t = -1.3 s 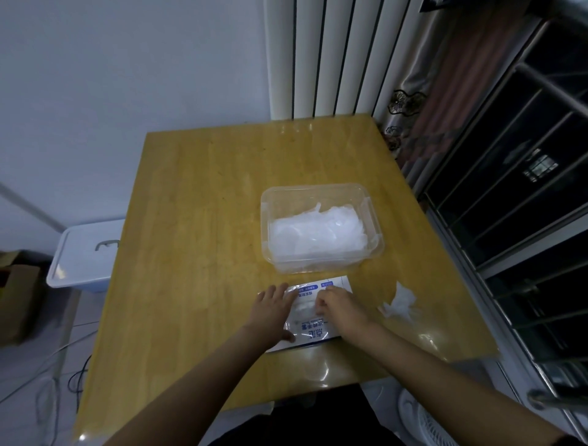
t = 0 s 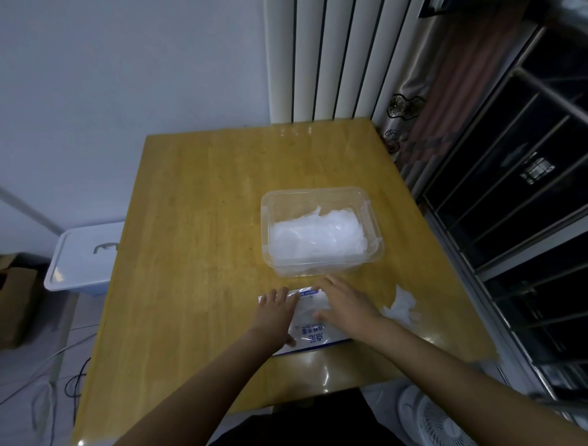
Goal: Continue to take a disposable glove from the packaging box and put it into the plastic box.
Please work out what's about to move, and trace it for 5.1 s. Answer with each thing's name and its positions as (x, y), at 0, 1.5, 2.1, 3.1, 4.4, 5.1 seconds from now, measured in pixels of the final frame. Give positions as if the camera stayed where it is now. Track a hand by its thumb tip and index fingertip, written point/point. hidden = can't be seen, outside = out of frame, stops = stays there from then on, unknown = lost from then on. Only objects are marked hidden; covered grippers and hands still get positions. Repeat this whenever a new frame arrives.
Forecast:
clear disposable glove: (311, 311) (348, 246) (365, 243) (322, 206) (315, 241) (317, 232)
left hand: (296, 339)/(297, 289) (313, 308)/(315, 283) (340, 235)/(340, 236) (301, 189)/(304, 195) (295, 253)/(307, 241) (320, 311)/(314, 280)
right hand: (312, 304)/(309, 285) (380, 203)/(374, 215) (367, 178)/(362, 192) (345, 180)/(344, 186) (335, 243)/(326, 235) (323, 290)/(319, 279)

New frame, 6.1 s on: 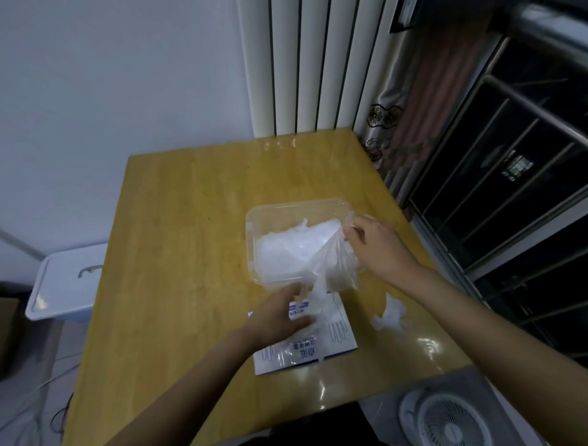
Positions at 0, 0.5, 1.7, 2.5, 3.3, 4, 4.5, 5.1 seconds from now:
clear disposable glove: (331, 267) (320, 258) (298, 232) (300, 249) (305, 238) hidden hidden hidden
clear disposable glove: hidden hidden hidden hidden hidden (310, 326) (311, 318) (295, 329)
left hand: (316, 314)/(310, 279) (299, 233)/(302, 242) (283, 220)/(265, 206) (292, 269)/(297, 255) (294, 273)/(306, 259) (302, 357)/(308, 306) (304, 351)/(303, 306) (289, 306)/(287, 308)
right hand: (348, 225)/(353, 240) (334, 222)/(345, 241) (314, 224)/(315, 233) (317, 237)/(299, 228) (318, 280)/(306, 278) (319, 318)/(317, 324) (322, 298)/(321, 306) (297, 314)/(295, 308)

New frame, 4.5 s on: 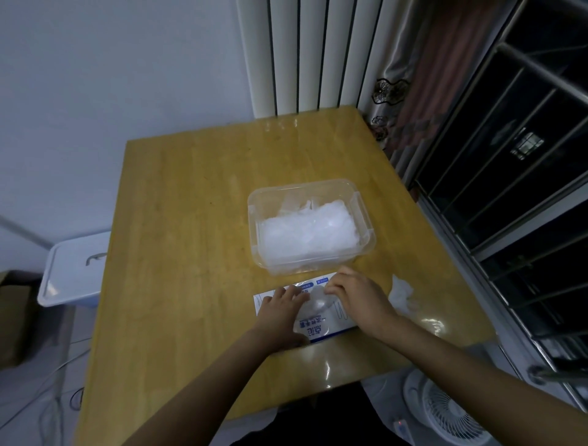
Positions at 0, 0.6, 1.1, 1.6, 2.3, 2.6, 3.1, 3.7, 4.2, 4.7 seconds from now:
clear disposable glove: (317, 302) (301, 312) (302, 314) (326, 246) (309, 239) (308, 222) (302, 212) (308, 228) (305, 231) (307, 236)
left hand: (311, 334)/(308, 289) (294, 290)/(293, 291) (305, 325)/(293, 278) (306, 324)/(293, 279) (307, 223)/(305, 225) (276, 197)/(273, 205) (286, 204)/(287, 208) (281, 214)/(278, 197) (289, 227)/(300, 212) (280, 251)/(291, 230)
right hand: (328, 281)/(326, 289) (303, 298)/(300, 292) (299, 295)/(298, 295) (342, 210)/(341, 222) (308, 240)/(309, 216) (333, 188)/(335, 207) (327, 212)/(327, 220) (333, 210)/(336, 202) (316, 214)/(303, 200) (330, 246)/(317, 230)

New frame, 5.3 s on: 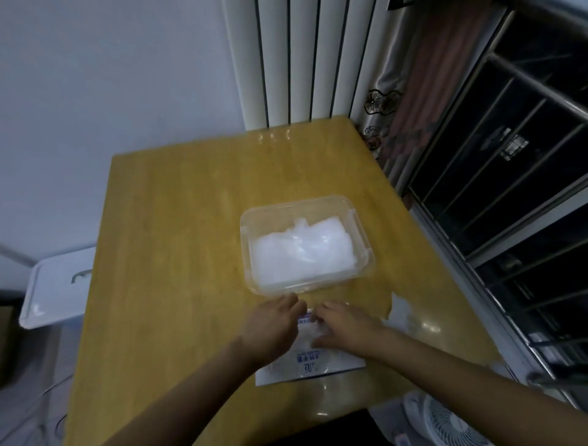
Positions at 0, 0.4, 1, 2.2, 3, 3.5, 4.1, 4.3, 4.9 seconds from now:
clear disposable glove: hidden (305, 343) (312, 344) (340, 307) (310, 307) (321, 305) (329, 301) (331, 287) (343, 235)
left hand: (297, 323)/(304, 313) (299, 366)/(300, 314) (300, 364)/(300, 311) (325, 317)/(308, 280) (296, 306)/(297, 309) (285, 303)/(285, 314) (301, 337)/(304, 339) (309, 355)/(308, 334) (283, 256)/(283, 262)
right hand: (308, 337)/(309, 315) (300, 327)/(300, 327) (322, 328)/(323, 325) (323, 285)/(315, 293) (310, 305)/(319, 308) (335, 289)/(342, 289) (345, 274)/(350, 275) (354, 268)/(350, 262) (350, 209)/(345, 210)

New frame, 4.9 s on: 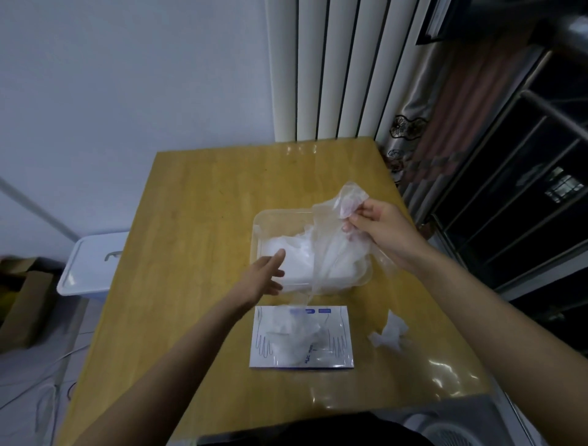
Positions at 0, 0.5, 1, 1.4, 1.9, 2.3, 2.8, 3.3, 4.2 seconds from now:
clear disposable glove: (338, 237) (315, 226) (305, 251) (307, 258) (306, 251) (306, 251) hidden hidden hidden
clear disposable glove: (294, 337) (294, 337) (294, 337) (294, 337) (294, 337) (294, 337) (295, 324) (302, 311) (319, 250)
left hand: (284, 251)/(285, 258) (286, 232)/(280, 222) (279, 251)/(286, 241) (289, 279)/(301, 254) (283, 247)/(290, 235) (293, 299)/(293, 288) (289, 310)/(290, 308) (300, 289)/(290, 283) (284, 239)/(283, 244)
right hand: (348, 216)/(343, 215) (352, 216)/(347, 219) (311, 240)/(300, 242) (319, 272)/(318, 259) (310, 247)/(305, 238) (296, 299)/(297, 309) (286, 305)/(286, 298) (300, 289)/(300, 296) (317, 234)/(315, 244)

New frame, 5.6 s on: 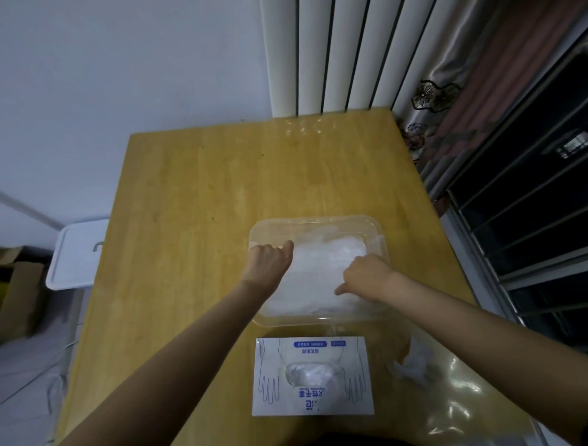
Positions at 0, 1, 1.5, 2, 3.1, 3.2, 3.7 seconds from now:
white and blue glove packaging box: (312, 376) (312, 376) (312, 376) (315, 375) (318, 399) stops
clear disposable glove: (311, 374) (311, 374) (311, 374) (311, 374) (314, 368) (312, 366) (295, 367)
left hand: (272, 258)/(280, 243) (291, 277)/(296, 255) (312, 352)/(323, 345) (305, 400)/(308, 347) (303, 350)/(301, 352) (300, 346)/(303, 362) (311, 371)/(302, 357)
right hand: (338, 287)/(347, 277) (341, 266)/(322, 259) (337, 361)/(311, 356) (330, 375)/(331, 375) (324, 379)/(313, 363) (316, 378)/(311, 355) (307, 362)/(305, 367)

